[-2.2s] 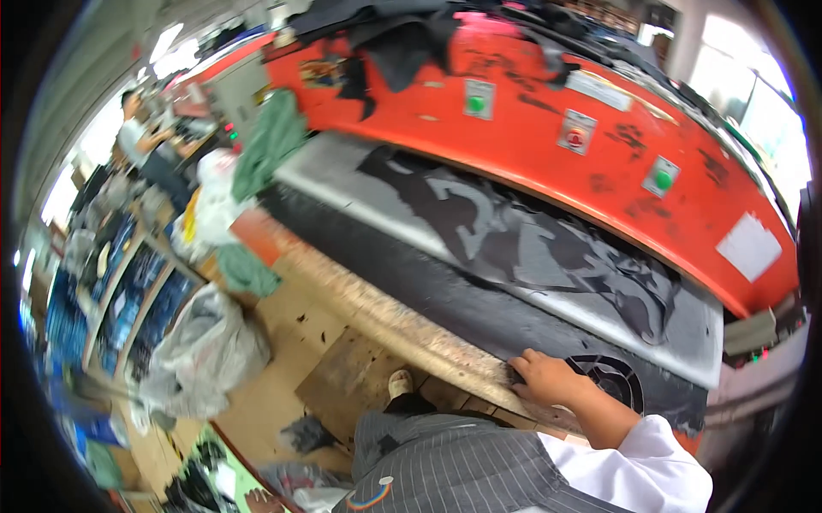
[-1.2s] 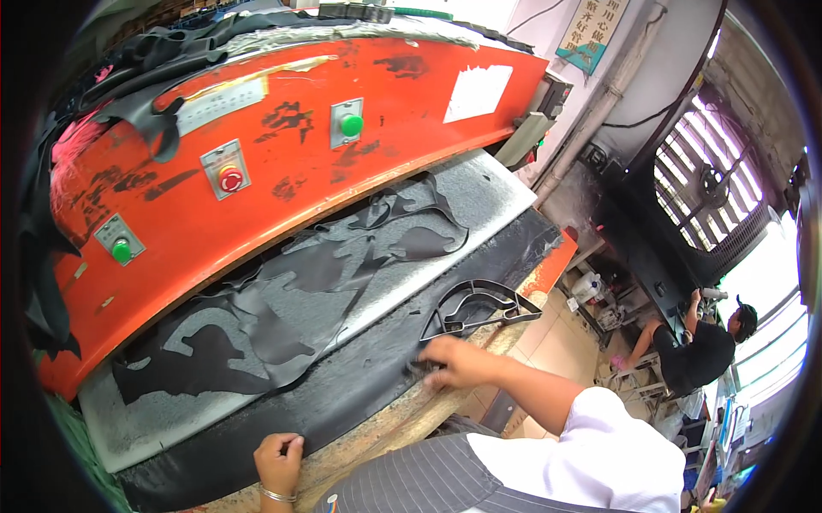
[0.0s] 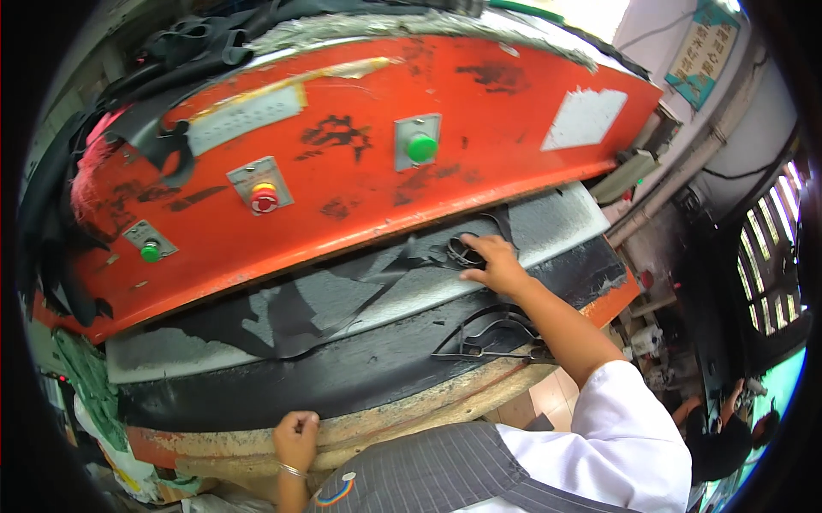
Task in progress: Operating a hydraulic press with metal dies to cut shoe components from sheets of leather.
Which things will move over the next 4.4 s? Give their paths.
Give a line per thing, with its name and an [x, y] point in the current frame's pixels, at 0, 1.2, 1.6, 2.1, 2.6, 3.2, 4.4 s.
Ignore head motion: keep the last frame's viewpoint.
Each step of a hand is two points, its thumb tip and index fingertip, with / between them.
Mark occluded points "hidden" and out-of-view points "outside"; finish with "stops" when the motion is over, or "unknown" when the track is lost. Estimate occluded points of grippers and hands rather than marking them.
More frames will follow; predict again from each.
small metal cutting die: [465, 251] [454, 220] [454, 224] [464, 225] [471, 230] hidden [476, 237]
black leather sheet with cutouts: [327, 295] [327, 295] [327, 295] [343, 274] [332, 279] stops
sliding press table with grey cutting board: [360, 331] [379, 286] [387, 317] stops
left hand: [312, 418]/[310, 420] [339, 397]/[336, 397] [422, 309]/[419, 288] [441, 298]/[436, 257] [343, 307]/[338, 287] [171, 298]/[178, 318] [375, 327]/[366, 307]
right hand: [464, 277]/[466, 238] [425, 388]/[424, 372] [442, 246]/[458, 226] [456, 240]/[469, 224] [467, 238]/[480, 205] [419, 233]/[450, 216] [464, 233]/[475, 233]

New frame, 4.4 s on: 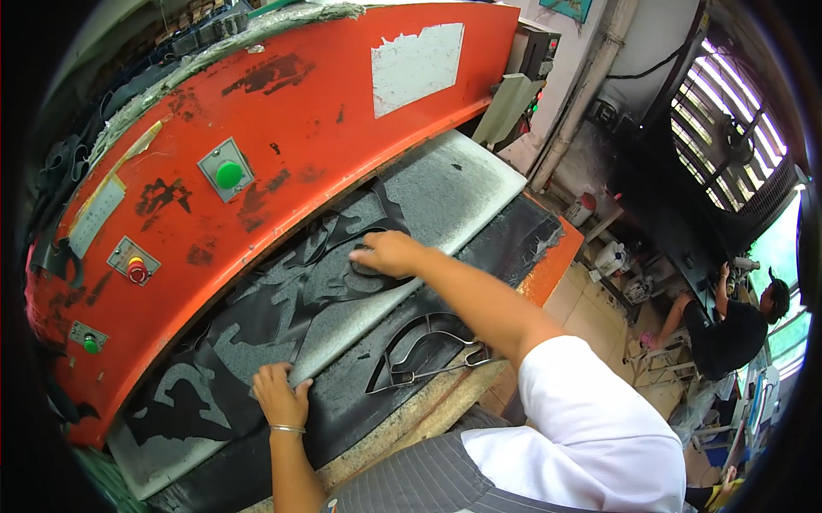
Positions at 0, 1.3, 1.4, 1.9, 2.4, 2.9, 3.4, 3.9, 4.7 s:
small metal cutting die: [365, 258] [392, 220] [386, 217] [385, 231] hidden hidden hidden [391, 234] [268, 338]
black leather sheet with cutouts: [270, 321] [270, 321] [270, 321] [270, 321] [270, 321] [270, 321] [270, 321] [270, 321] [274, 351]
sliding press table with grey cutting board: [334, 346] [334, 346] [334, 346] [334, 346] [334, 346] [334, 346] [323, 370] [295, 410] [295, 410]
left hand: [305, 383]/[287, 368] [339, 402]/[334, 398] [336, 402]/[333, 397] [335, 400]/[331, 396] [159, 410]/[169, 414] [188, 449]/[197, 465] [350, 493]/[336, 491] [306, 414]/[295, 400] [276, 372]/[259, 352]
right hand: [352, 258]/[369, 249] [400, 232]/[396, 217] [394, 234]/[397, 221] [392, 247]/[394, 219] [348, 292]/[357, 243] [299, 389]/[308, 367] [391, 464]/[383, 459] [388, 240]/[413, 224] [288, 348]/[265, 324]

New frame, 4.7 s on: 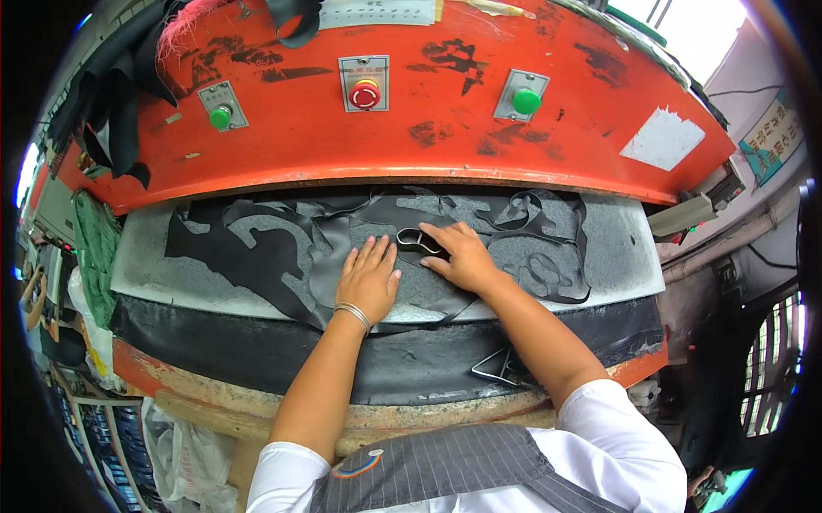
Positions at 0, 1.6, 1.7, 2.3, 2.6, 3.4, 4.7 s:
small metal cutting die: [419, 241] [422, 222] [422, 222] [427, 220] [425, 220] hidden [404, 224]
black leather sheet with cutouts: [366, 250] [357, 276] stops
sliding press table with grey cutting board: [385, 323] [384, 302] [385, 306] [386, 312] [371, 321] stops
left hand: [395, 273]/[391, 245] [401, 405]/[390, 406] [403, 405]/[390, 406] [409, 409]/[396, 414] [380, 377]/[369, 384] [327, 351]/[316, 357] [417, 365]/[419, 359]
right hand: [427, 262]/[424, 228] [422, 275]/[434, 248] [425, 255]/[440, 229] [427, 235]/[438, 211] [428, 239]/[435, 205] [514, 229]/[522, 228] [407, 236]/[413, 211]

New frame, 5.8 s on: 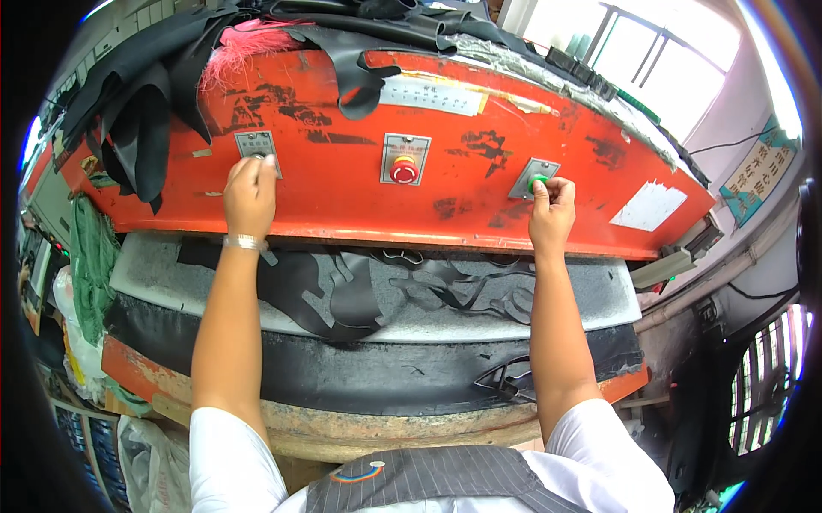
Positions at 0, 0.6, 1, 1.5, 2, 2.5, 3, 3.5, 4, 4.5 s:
small metal cutting die: [402, 255] [403, 246] [404, 240] [417, 241] [350, 290] [344, 292] [343, 293] [343, 280] [343, 280] [333, 303]
black leather sheet with cutouts: [366, 285] [366, 285] [366, 285] [335, 265] [327, 266] [326, 273] [333, 291] stops
sliding press table with grey cutting board: [372, 344] [368, 337] [368, 335] [306, 320] [306, 320] [306, 320] [306, 320] [306, 320] [322, 311] [312, 326]
left hand: [266, 160]/[268, 177] [379, 433]/[370, 435] [373, 426]/[368, 429] [344, 321]/[342, 310] [331, 327]/[328, 320] [332, 328]/[330, 323] [325, 332]/[327, 322] [247, 213]/[236, 228] [313, 402]/[310, 401] [335, 363]/[333, 340]
right hand: [536, 183]/[544, 184] [458, 266]/[466, 254] [405, 256]/[423, 232] [419, 246]/[413, 237] [351, 312]/[360, 272] [352, 315]/[356, 288] [348, 318]/[355, 286] [527, 195]/[577, 184] [326, 424]/[333, 399] [338, 326]/[358, 307]

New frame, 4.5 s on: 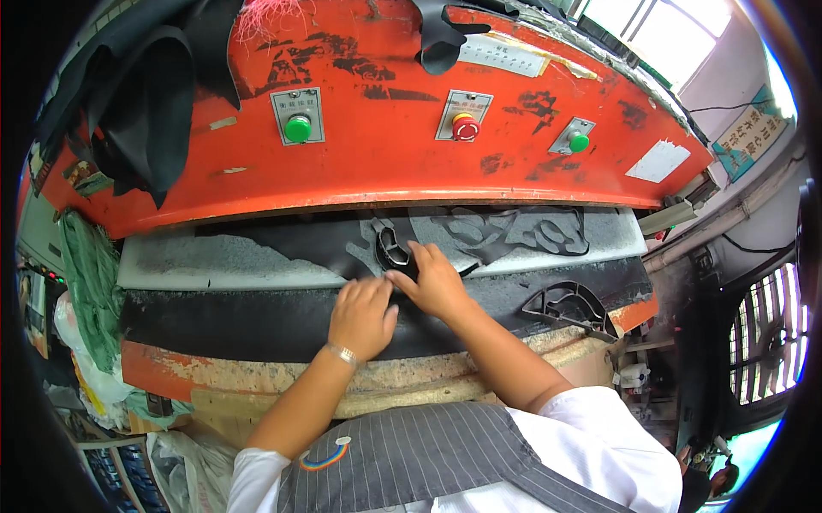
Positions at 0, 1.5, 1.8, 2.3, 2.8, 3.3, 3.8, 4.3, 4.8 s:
small metal cutting die: [393, 249] [419, 228] [408, 229] [416, 207] [416, 207] [416, 207] [418, 215] [414, 251] [401, 239]
black leather sheet with cutouts: [392, 240] [392, 230] [386, 229] [420, 221] [420, 221] [420, 221] [389, 213] [376, 214] [376, 214]
sliding press table with grey cutting board: [385, 289] [385, 289] [385, 289] [385, 289] [385, 289] [388, 260] [371, 289] stops
stack of cut black leather pieces: hidden hidden hidden hidden hidden hidden hidden [412, 276] [328, 285]
left hand: [394, 316]/[389, 291] [417, 286]/[414, 277] [406, 282]/[401, 273] [361, 213]/[354, 216] [360, 309]/[349, 317] [378, 357]/[372, 359] [402, 292]/[400, 259] [414, 285]/[413, 267] [323, 269]/[316, 263]
right hand: [394, 275]/[410, 255] [417, 252]/[433, 230] [413, 263]/[423, 235] [507, 190]/[536, 168] [467, 253]/[483, 225] [401, 382]/[398, 357] [408, 235]/[424, 225] [416, 292]/[417, 278] [408, 266]/[421, 255]

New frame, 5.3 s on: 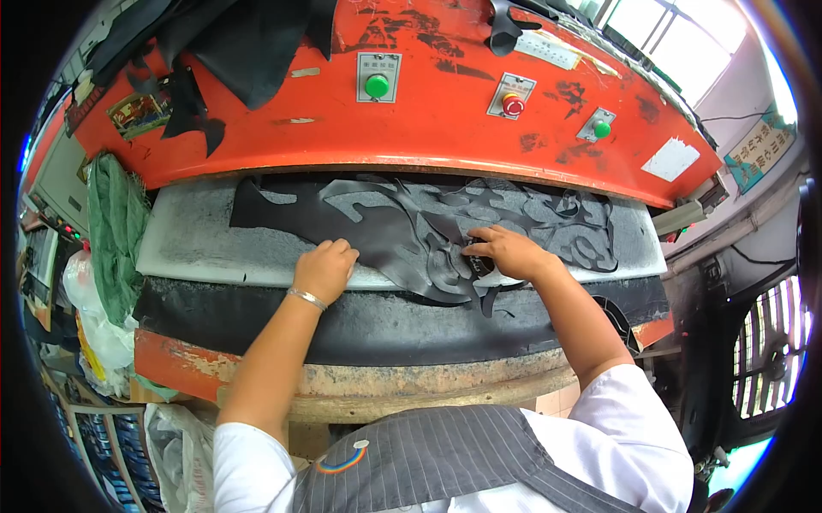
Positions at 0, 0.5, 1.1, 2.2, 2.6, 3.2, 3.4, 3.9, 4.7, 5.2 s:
small metal cutting die: [478, 259] [393, 254] [385, 253] [387, 246] [388, 244] [387, 215] [454, 200] [510, 222] [503, 195] [448, 216]
black leather sheet with cutouts: [417, 233] [415, 229] [422, 235] [480, 256] [480, 256] [467, 193] [455, 204] [465, 208] [424, 215] [425, 210]
sliding press table with grey cutting board: [402, 291] [402, 291] [402, 291] [417, 275] stops
left hand: [348, 261]/[354, 254] [342, 261]/[345, 256] [342, 246]/[345, 237] [376, 370]/[366, 372] [374, 363]/[366, 364] [388, 236]/[385, 224] [383, 242]/[385, 232] [427, 250]/[415, 236] [294, 178]/[285, 179] [425, 265]/[415, 256]
right hand: [494, 255]/[465, 248] [395, 270]/[409, 252] [398, 281]/[402, 248] [412, 401]/[411, 366] [413, 393]/[413, 369] [386, 224]/[394, 223] [450, 211]/[464, 205] [514, 220]/[508, 200] [503, 214]/[505, 194] [451, 232]/[456, 211]

